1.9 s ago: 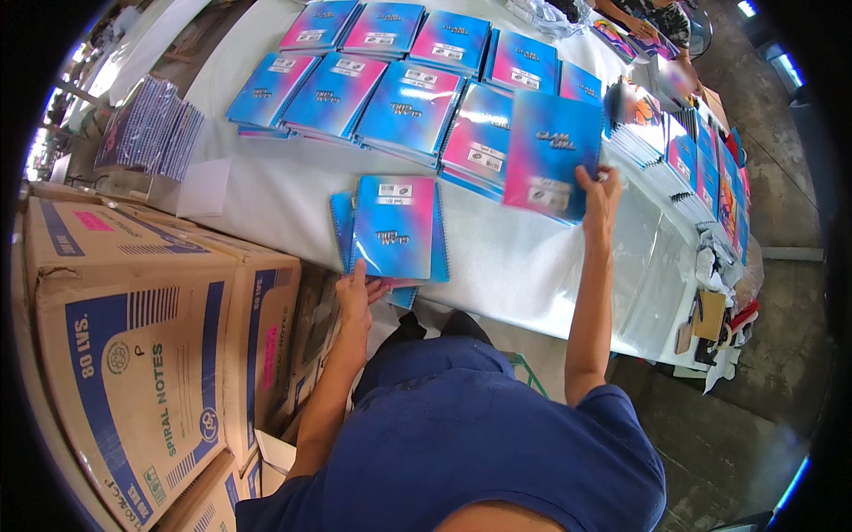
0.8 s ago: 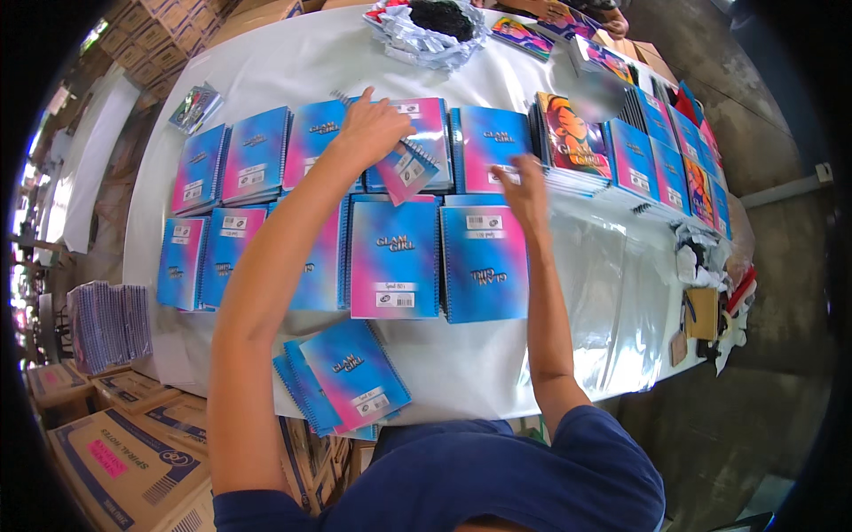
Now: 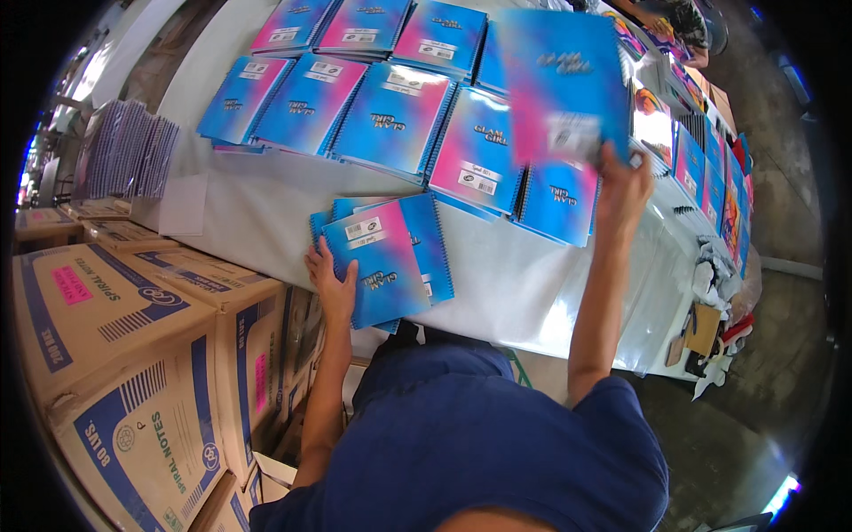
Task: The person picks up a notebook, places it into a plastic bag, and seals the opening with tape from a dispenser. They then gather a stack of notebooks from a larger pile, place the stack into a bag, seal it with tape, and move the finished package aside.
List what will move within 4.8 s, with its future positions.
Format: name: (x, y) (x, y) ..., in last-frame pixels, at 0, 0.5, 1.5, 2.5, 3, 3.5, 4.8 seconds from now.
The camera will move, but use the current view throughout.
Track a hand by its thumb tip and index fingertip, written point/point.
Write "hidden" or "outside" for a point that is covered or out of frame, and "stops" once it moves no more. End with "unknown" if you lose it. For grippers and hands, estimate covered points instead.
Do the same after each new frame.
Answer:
blue and pink spiral notebook: (563, 86) (378, 241) (378, 241) hidden hidden hidden hidden
blue and pink spiral notebook: (441, 36) (441, 36) (522, 40) (528, 170) (385, 258) (379, 266) hidden
blue and pink spiral notebook: (365, 23) (365, 23) (350, 28) (376, 251) hidden hidden hidden
blue and pink spiral notebook: (293, 21) (293, 21) (293, 21) (293, 21) (293, 21) (282, 27) (370, 265)
left hand: (353, 260)/(321, 238) (359, 211)/(323, 184) (390, 32)/(407, 2) (340, 257)/(361, 237) (308, 209)/(305, 175) (309, 35)/(284, 17) (341, 268)/(329, 237)
right hand: (608, 147)/(623, 145) (498, 152)/(504, 144) (554, 89)/(554, 71) (569, 222)/(559, 175) (415, 273)/(425, 257) (431, 267)/(441, 252) (393, 236)/(402, 224)

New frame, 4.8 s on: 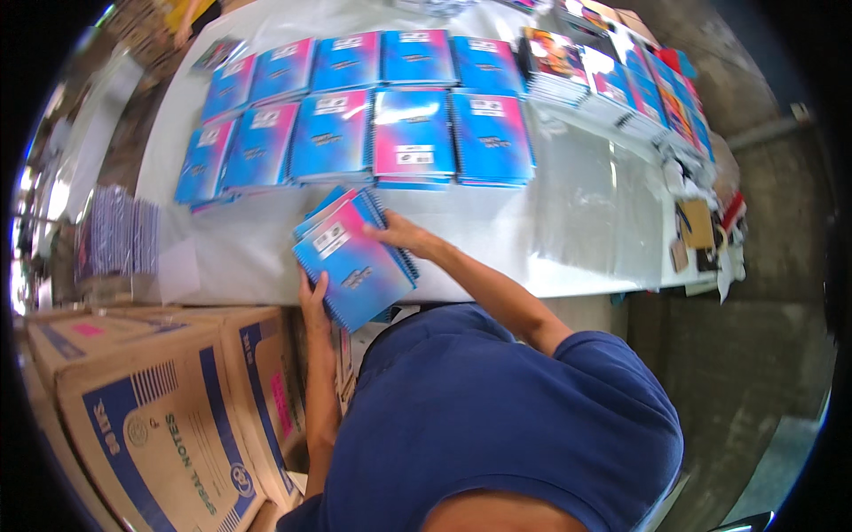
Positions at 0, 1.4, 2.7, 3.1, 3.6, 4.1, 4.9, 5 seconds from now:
stack of spiral notebooks: (354, 259) (397, 223) (410, 237) (471, 240) (607, 198) (598, 202) stops
left hand: (325, 273)/(310, 253) (393, 248)/(347, 196) (370, 268)/(357, 230) (434, 255)/(423, 218) (595, 176)/(585, 173) (589, 181)/(581, 176) (543, 206)/(550, 189) (542, 205)/(548, 187)
right hand: (361, 229)/(370, 223) (420, 248)/(430, 190) (433, 260)/(440, 207) (506, 250)/(506, 216) (625, 195)/(621, 200) (611, 200)/(617, 215) (647, 251)/(658, 253) (648, 250)/(660, 251)

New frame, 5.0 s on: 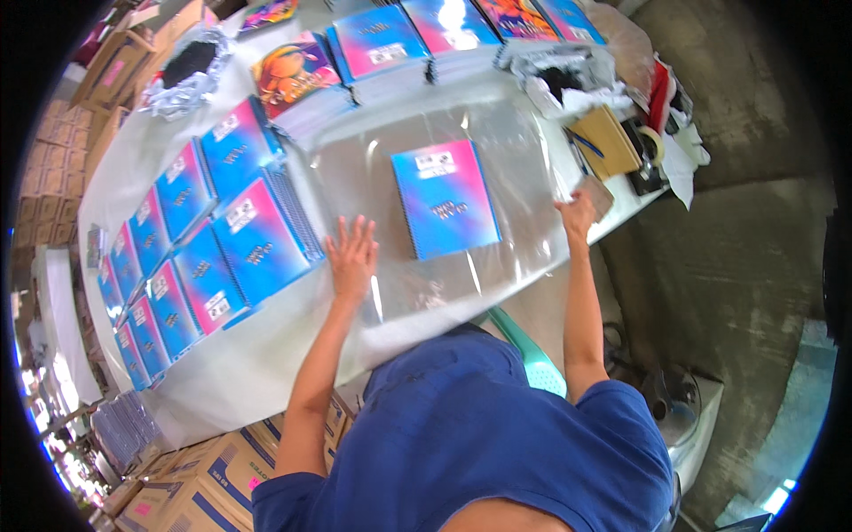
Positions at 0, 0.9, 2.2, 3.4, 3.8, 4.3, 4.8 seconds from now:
clear plastic wrapping sheet: (439, 206) (452, 210) (441, 208) (434, 222) (434, 215) (421, 214) (446, 201)
left hand: (374, 244)/(371, 221) (439, 192)/(418, 159) (444, 190)/(387, 178) (446, 205)/(394, 177) (444, 205)/(392, 178) (366, 287)/(329, 274) (461, 290)/(477, 250)
right hand: (554, 203)/(572, 196) (468, 214)/(471, 201) (476, 230)/(451, 212) (475, 278)/(454, 265) (479, 282)/(459, 268) (466, 222)/(453, 209) (444, 212)/(445, 212)

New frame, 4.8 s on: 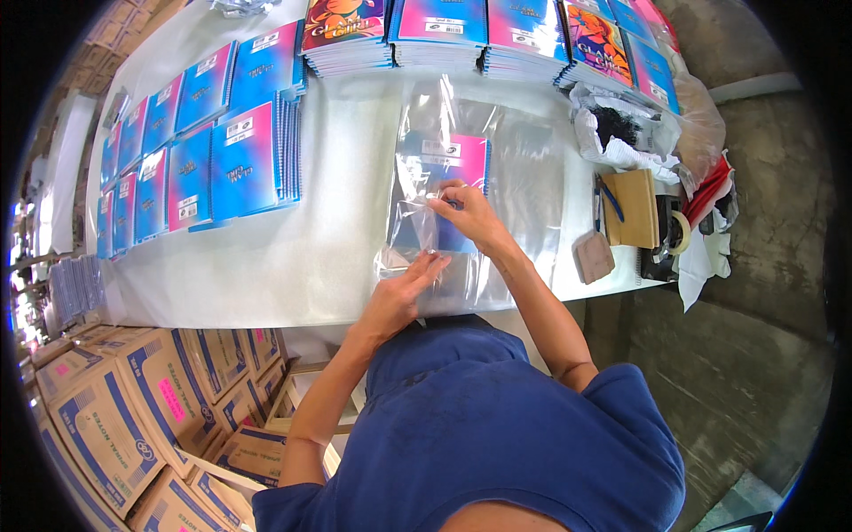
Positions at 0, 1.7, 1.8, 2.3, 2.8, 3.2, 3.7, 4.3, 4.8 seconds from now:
clear plastic wrapping sheet: (439, 193) (438, 195) (441, 195) (436, 194) (434, 200) (434, 194) (443, 201) (439, 198) (439, 216)
left hand: (411, 287)/(443, 255) (442, 180)/(471, 174) (442, 174)/(473, 167) (430, 159)/(489, 122) (413, 163)/(476, 112) (415, 162)/(474, 109) (438, 169)/(493, 117) (409, 173)/(395, 148) (414, 224)/(406, 147)
right hand: (430, 203)/(432, 203) (472, 225)/(450, 201) (472, 225)/(448, 202) (575, 246)/(577, 233) (673, 273)/(667, 270) (654, 292)/(658, 297) (449, 184)/(464, 178) (462, 185)/(495, 161) (463, 241)/(507, 183)

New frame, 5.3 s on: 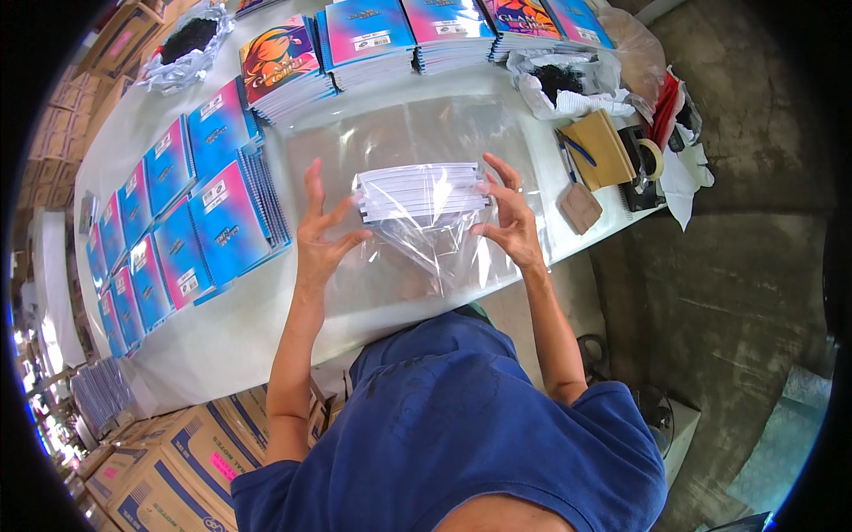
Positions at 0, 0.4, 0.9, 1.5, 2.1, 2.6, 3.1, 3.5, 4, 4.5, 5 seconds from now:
stack of spiral notebooks: (421, 196) (420, 193) (419, 193) (418, 189) (416, 187) (417, 187) (411, 180) (409, 175) stops
clear plastic wrapping sheet: (423, 206) (422, 200) (418, 190) (418, 187) (420, 189) (418, 187) (413, 179) (411, 175) (413, 174) (411, 167) (414, 167)
left hand: (373, 238)/(360, 197) (375, 235)/(376, 184) (392, 224)/(394, 180) (395, 207)/(403, 175) (379, 230)/(374, 182) (401, 214)/(398, 177) (389, 195)/(396, 171) (389, 189)/(398, 158) (389, 190)/(397, 155) (396, 180)/(377, 115) (390, 172)/(401, 158)
right hand: (465, 240)/(472, 187) (474, 259)/(476, 144) (463, 239)/(461, 190) (453, 196)/(448, 185) (458, 238)/(467, 188) (436, 219)/(447, 194) (452, 187)/(452, 179) (457, 196)/(452, 171) (455, 200)/(464, 184) (444, 178)/(463, 164) (445, 171)/(437, 153)

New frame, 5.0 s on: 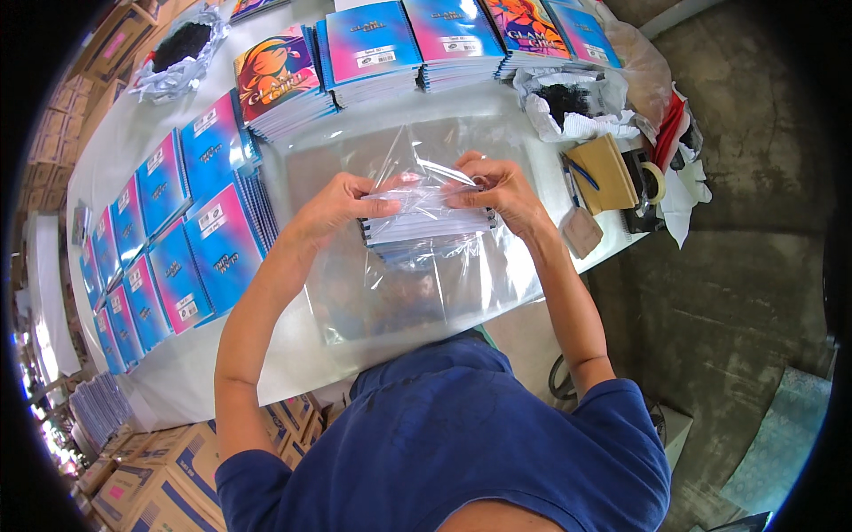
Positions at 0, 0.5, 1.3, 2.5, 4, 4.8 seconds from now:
stack of spiral notebooks: (425, 215) (426, 224) (441, 222) (429, 218) (404, 245) (397, 260)
clear plastic wrapping sheet: (422, 203) (426, 224) (440, 227) (433, 226) (405, 250) (393, 263)
left hand: (398, 211)/(408, 192) (387, 250)/(424, 208) (419, 248)/(446, 181) (402, 241)/(420, 161) (371, 295)/(324, 192) (304, 261)/(290, 207)
right hand: (455, 209)/(446, 190) (463, 213)/(439, 204) (429, 247)/(420, 251) (609, 248)/(610, 248) (454, 277)/(445, 204) (496, 249)/(495, 250)

